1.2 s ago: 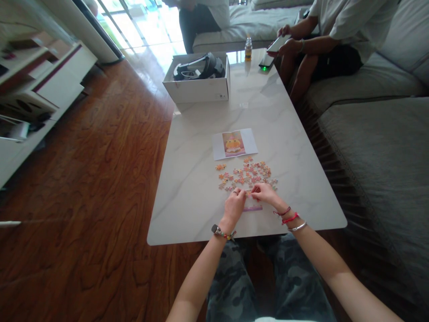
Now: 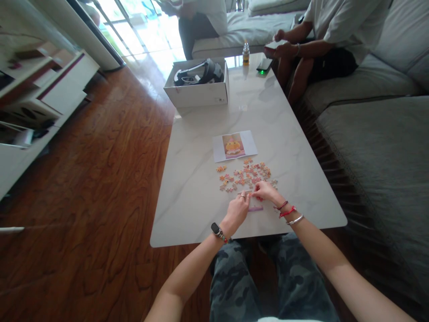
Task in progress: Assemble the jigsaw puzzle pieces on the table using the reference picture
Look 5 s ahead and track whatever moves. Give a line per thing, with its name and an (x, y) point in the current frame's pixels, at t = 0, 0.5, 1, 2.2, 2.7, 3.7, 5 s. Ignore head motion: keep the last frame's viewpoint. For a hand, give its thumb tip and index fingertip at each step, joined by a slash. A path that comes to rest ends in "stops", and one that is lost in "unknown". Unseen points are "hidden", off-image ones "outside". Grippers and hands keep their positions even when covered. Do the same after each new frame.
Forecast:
pale pink puzzle edge piece: hidden hidden hidden hidden hidden (237, 185) (249, 171)
gray-green puzzle piece: hidden hidden hidden (272, 182) (262, 184) (275, 181) (253, 171)
left hand: (245, 204)/(251, 195) (242, 206)/(251, 196) (241, 205)/(251, 196) (240, 186)/(241, 181) (241, 193)/(243, 187) (238, 191)/(240, 185) (247, 172)/(249, 173)
right hand: (252, 195)/(255, 197) (251, 195)/(255, 196) (253, 195)/(256, 196) (272, 181)/(271, 179) (263, 185)/(262, 185) (276, 182)/(275, 181) (253, 172)/(255, 171)

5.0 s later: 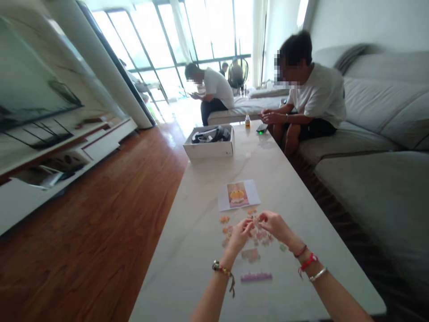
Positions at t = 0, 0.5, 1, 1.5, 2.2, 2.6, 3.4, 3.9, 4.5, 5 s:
small joined section of pink puzzle pieces: (251, 255) (251, 255) (251, 255) (251, 255) (251, 255) (251, 255) (256, 249) stops
pale pink puzzle edge piece: (253, 221) (243, 202) (244, 206) (266, 256) (260, 241) (250, 226) (254, 245) stops
gray-green puzzle piece: (258, 221) (245, 205) (246, 208) (269, 257) (278, 234) (281, 244) stops
left hand: (251, 222)/(254, 223) (245, 204)/(245, 206) (246, 207)/(246, 209) (266, 257)/(266, 262) (261, 246)/(263, 245) (256, 241)/(255, 233) (256, 253)/(257, 252) stops
right hand: (258, 222)/(259, 221) (246, 205)/(244, 204) (249, 207)/(246, 207) (270, 258)/(267, 258) (279, 235)/(276, 230) (275, 233)/(273, 229) (263, 247)/(262, 250) (265, 247)/(262, 252) (263, 253)/(259, 250) (266, 248)/(257, 248)

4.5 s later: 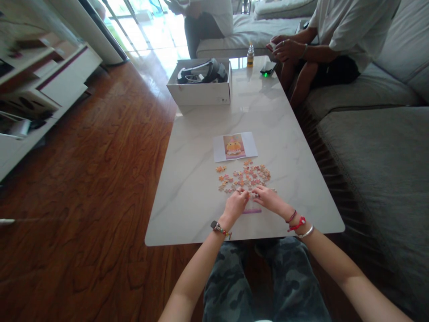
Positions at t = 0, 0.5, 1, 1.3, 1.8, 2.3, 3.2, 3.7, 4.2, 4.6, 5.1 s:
left hand: (247, 199)/(248, 197) (247, 198)/(248, 198) (247, 199)/(247, 198) (247, 205)/(252, 198) (237, 165)/(240, 164) (233, 156)/(235, 157) (242, 202)/(243, 199) (244, 200)/(246, 195) (249, 204)/(255, 196) (249, 202)/(254, 193) (248, 206)/(255, 197)
right hand: (254, 199)/(251, 196) (258, 195)/(250, 195) (255, 198)/(251, 194) (253, 198)/(252, 199) (256, 156)/(254, 159) (251, 149)/(250, 153) (255, 204)/(253, 195) (259, 200)/(259, 195) (260, 195)/(259, 193) (267, 193)/(264, 187) (260, 198)/(259, 196)

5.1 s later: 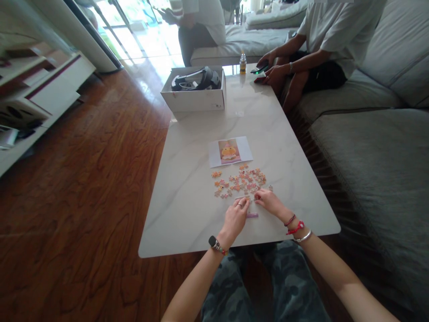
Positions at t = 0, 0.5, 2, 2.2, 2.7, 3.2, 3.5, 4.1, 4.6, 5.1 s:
gray and pink puzzle piece: hidden hidden (262, 181) (270, 178) (265, 190) (253, 196) (253, 197) (253, 199) (253, 196) (252, 200)
right hand: (256, 202)/(255, 200) (254, 198)/(253, 200) (265, 185)/(261, 183) (270, 184)/(268, 180) (266, 190)/(265, 190) (255, 198)/(254, 200) (254, 198)/(254, 200) (256, 198)/(255, 199) (254, 198)/(252, 196) (253, 202)/(252, 202)

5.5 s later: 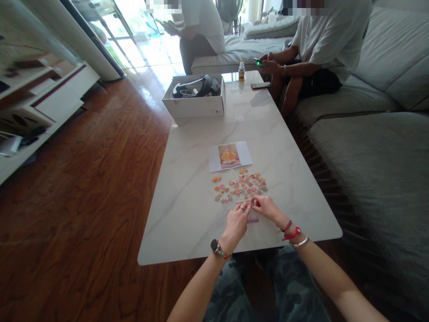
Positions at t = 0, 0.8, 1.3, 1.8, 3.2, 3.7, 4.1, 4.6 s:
left hand: (244, 217)/(252, 206) (244, 217)/(252, 207) (244, 215)/(251, 205) (244, 215)/(252, 205) (215, 197)/(215, 190) (211, 199)/(210, 191) stops
right hand: (253, 207)/(251, 205) (255, 201)/(256, 202) (255, 201)/(255, 202) (254, 206)/(250, 199) (260, 178)/(256, 177) (266, 182)/(263, 181) (258, 174)/(257, 173) (262, 181)/(260, 180)

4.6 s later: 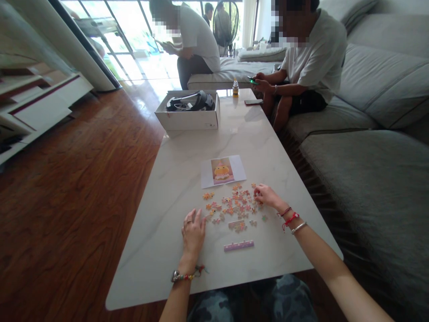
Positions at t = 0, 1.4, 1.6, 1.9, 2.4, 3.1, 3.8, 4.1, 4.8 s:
left hand: (203, 219)/(201, 210) (202, 218)/(199, 210) (202, 218)/(199, 210) (200, 214)/(198, 207) (204, 205)/(205, 200) (206, 221)/(205, 215) (213, 211)/(213, 206) (225, 212)/(226, 207) (227, 207)/(228, 203)
right hand: (257, 199)/(255, 197) (256, 197)/(256, 198) (257, 197)/(256, 198) (268, 193)/(266, 194) (261, 203)/(257, 201) (237, 213)/(233, 207) (241, 208)/(241, 209) (245, 208)/(244, 208) (266, 201)/(264, 197)

